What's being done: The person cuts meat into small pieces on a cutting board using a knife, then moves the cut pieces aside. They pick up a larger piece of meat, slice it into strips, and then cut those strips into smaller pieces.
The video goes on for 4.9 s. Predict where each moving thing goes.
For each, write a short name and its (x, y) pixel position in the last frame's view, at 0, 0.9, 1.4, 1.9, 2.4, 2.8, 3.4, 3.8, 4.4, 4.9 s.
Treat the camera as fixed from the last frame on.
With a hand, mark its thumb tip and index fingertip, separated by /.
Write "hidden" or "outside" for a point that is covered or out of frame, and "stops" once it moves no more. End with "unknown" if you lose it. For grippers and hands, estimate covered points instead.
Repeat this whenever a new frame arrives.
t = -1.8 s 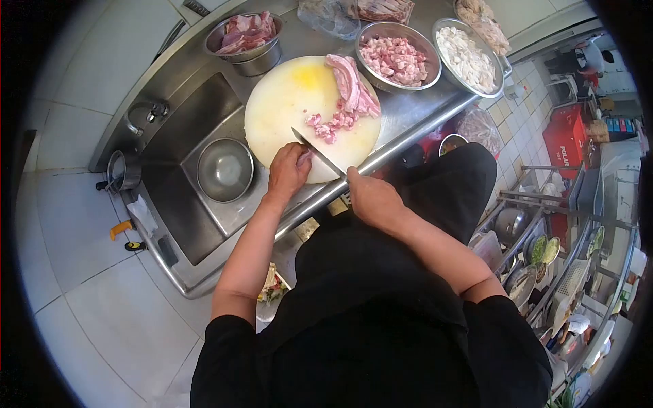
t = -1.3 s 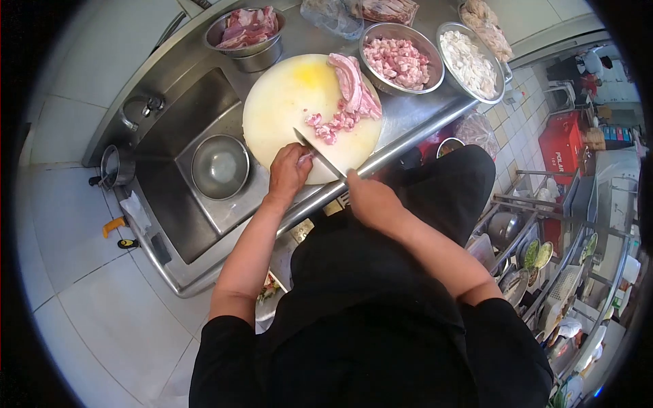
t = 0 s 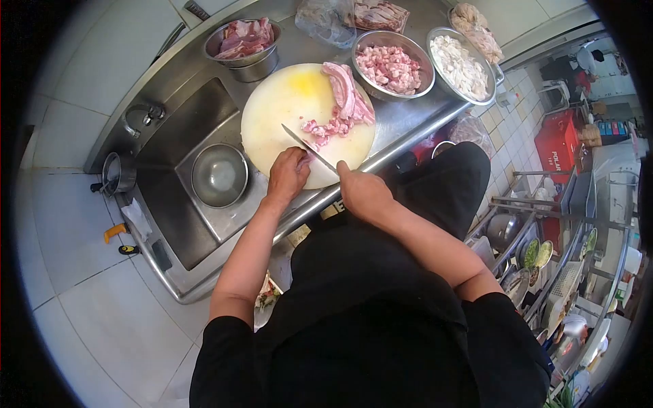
steel cleaver with wooden handle: (313, 152) (306, 144) (316, 150) (326, 159) (309, 153) (310, 151) (312, 147) (326, 154) (326, 152) (348, 156)
right hand: (350, 184)/(349, 176) (338, 174)/(337, 166) (344, 185)/(345, 174) (356, 191)/(359, 184) (341, 186)/(341, 177) (342, 182)/(341, 174) (344, 173)/(343, 167) (355, 189)/(360, 185) (355, 190)/(359, 185) (371, 189)/(377, 185)

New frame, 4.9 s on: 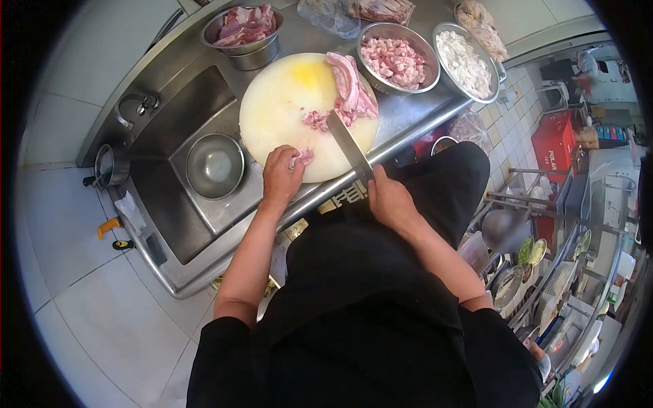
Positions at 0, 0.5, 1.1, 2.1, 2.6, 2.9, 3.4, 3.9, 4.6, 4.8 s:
steel cleaver with wooden handle: (351, 150) (318, 153) (317, 157) (341, 173) (328, 140) (337, 158) (322, 151) (301, 145) (320, 161) (318, 157)
right hand: (374, 184)/(380, 180) (350, 186)/(353, 180) (354, 192)/(353, 182) (370, 201)/(373, 193) (355, 186)/(363, 182) (360, 193)/(364, 187) (351, 182)/(357, 179) (334, 175)/(336, 169) (347, 191)/(348, 181) (345, 191)/(346, 176)

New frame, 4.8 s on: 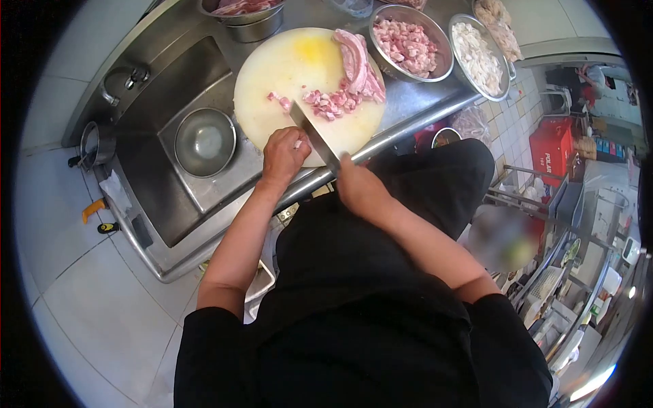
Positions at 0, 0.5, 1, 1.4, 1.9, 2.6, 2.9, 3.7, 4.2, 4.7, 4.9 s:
steel cleaver with wooden handle: (317, 140) (336, 130) (335, 146) (340, 115) (329, 129) (324, 154) (303, 133) (303, 143) (295, 131) (341, 144) (346, 127)
short strip of raw pork: (299, 144) (299, 136) (293, 137) (293, 137) (294, 137) (295, 143) (296, 145) (291, 144) (293, 149) (294, 126) (297, 118)
left hand: (307, 143)/(304, 138) (298, 143)/(294, 135) (292, 143)/(286, 136) (291, 145)/(288, 135) (289, 147)/(287, 138) (297, 144)/(294, 137) (300, 146)/(297, 139) (293, 148)/(291, 141) (299, 149)/(296, 144) (286, 129)/(283, 127) (291, 120)/(289, 116)
right hand: (344, 178)/(346, 162) (360, 170)/(368, 166) (369, 176)/(374, 173) (370, 167)/(377, 163) (360, 166)/(367, 161) (351, 182)/(355, 177) (332, 163)/(335, 156) (336, 176)/(341, 170) (331, 168)/(331, 161) (366, 178)/(370, 173) (371, 169)/(377, 167)

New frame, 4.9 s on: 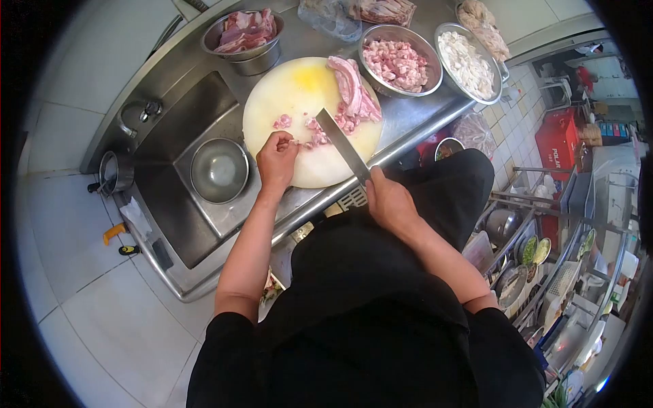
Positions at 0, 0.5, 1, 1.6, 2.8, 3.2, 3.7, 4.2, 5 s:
steel cleaver with wooden handle: (345, 148) (393, 124) (419, 81) (479, 83) (470, 83) (469, 83) (467, 82) (455, 78) (330, 125)
long strip of raw pork: (345, 84) (345, 84) (345, 84) (345, 84) (345, 84) (349, 90) (336, 95) (302, 146) (292, 150)
left hand: (295, 146)/(293, 142) (349, 141)/(328, 104) (327, 143)/(326, 134) (303, 128)/(303, 128) (339, 133)/(336, 131) (356, 66)/(361, 58) (330, 90)/(329, 86) (284, 161)/(281, 145) (327, 141)/(326, 133)
right hand: (371, 185)/(377, 182) (410, 161)/(415, 157) (430, 115)/(432, 113) (475, 98)/(471, 98) (468, 94)/(467, 98) (466, 97)/(465, 98) (464, 96)/(463, 100) (454, 93)/(454, 96) (357, 161)/(359, 156)

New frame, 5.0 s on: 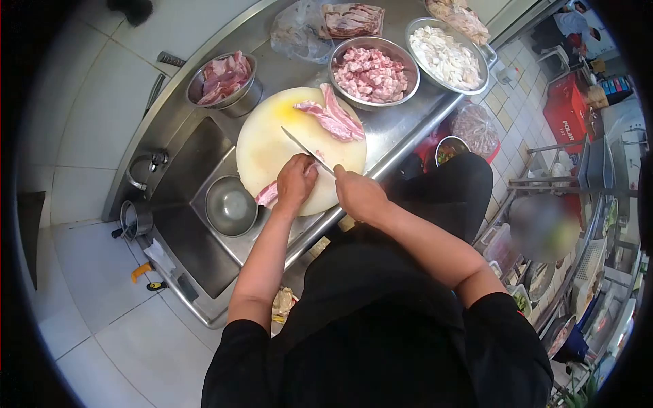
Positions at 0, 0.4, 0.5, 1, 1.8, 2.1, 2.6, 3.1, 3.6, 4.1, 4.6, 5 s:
steel cleaver with wooden handle: (311, 154) (333, 173) (316, 159) (346, 172) (342, 159) (321, 172) (331, 182) (331, 184) (333, 172) (337, 168) (318, 170) (326, 181)
long strip of raw pork: (286, 182) (279, 186) (279, 186) (291, 181) (287, 183) (284, 184) (284, 188) (285, 187) (283, 187) (300, 177) (290, 187) (289, 189)
left hand: (316, 168)/(313, 160) (316, 169)/(313, 161) (317, 169)/(313, 161) (310, 169)/(307, 165) (312, 177)/(309, 167) (313, 177)/(311, 167) (312, 178)/(312, 168) (313, 183)/(311, 173) (309, 191)/(306, 177) (310, 175)/(308, 161) (312, 184)/(311, 173) (313, 181)/(312, 173)
right hand: (343, 184)/(345, 179) (365, 206)/(364, 197) (348, 189)/(348, 181) (373, 205)/(376, 197) (372, 194)/(375, 189) (353, 201)/(354, 195) (361, 215)/(362, 206) (360, 215)/(362, 208) (359, 202)/(364, 195) (365, 199)/(368, 192) (350, 198)/(353, 193) (356, 211)/(358, 204)

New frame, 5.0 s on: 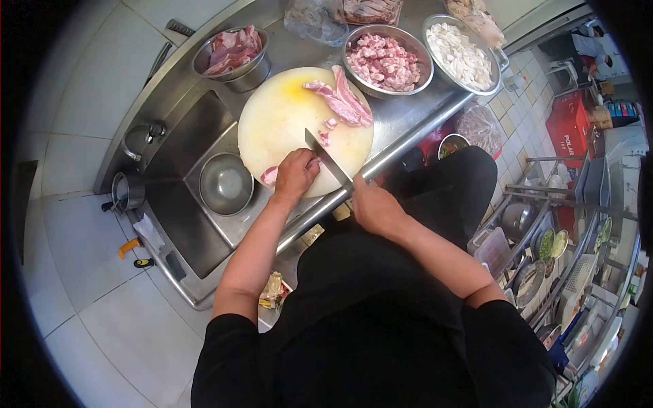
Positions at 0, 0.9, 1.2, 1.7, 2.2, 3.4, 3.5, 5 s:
steel cleaver with wooden handle: (331, 163) (323, 163) (342, 156) (322, 160) (303, 145) (324, 141) (331, 168) (330, 154)
long strip of raw pork: (290, 169) (288, 172) (291, 169) (288, 171) (286, 171) (301, 163) (296, 166) (318, 163)
left hand: (316, 163)/(315, 155) (312, 168)/(311, 160) (319, 162)/(310, 150) (313, 166)/(310, 159) (309, 165)/(308, 160) (303, 172)/(298, 156) (297, 177)/(294, 161) (326, 163)/(323, 155)
right hand: (359, 197)/(362, 190) (355, 197)/(353, 188) (369, 187)/(371, 181) (353, 195)/(354, 188) (334, 179)/(334, 173) (355, 186)/(361, 181) (359, 196)/(363, 189) (363, 190)/(362, 181)

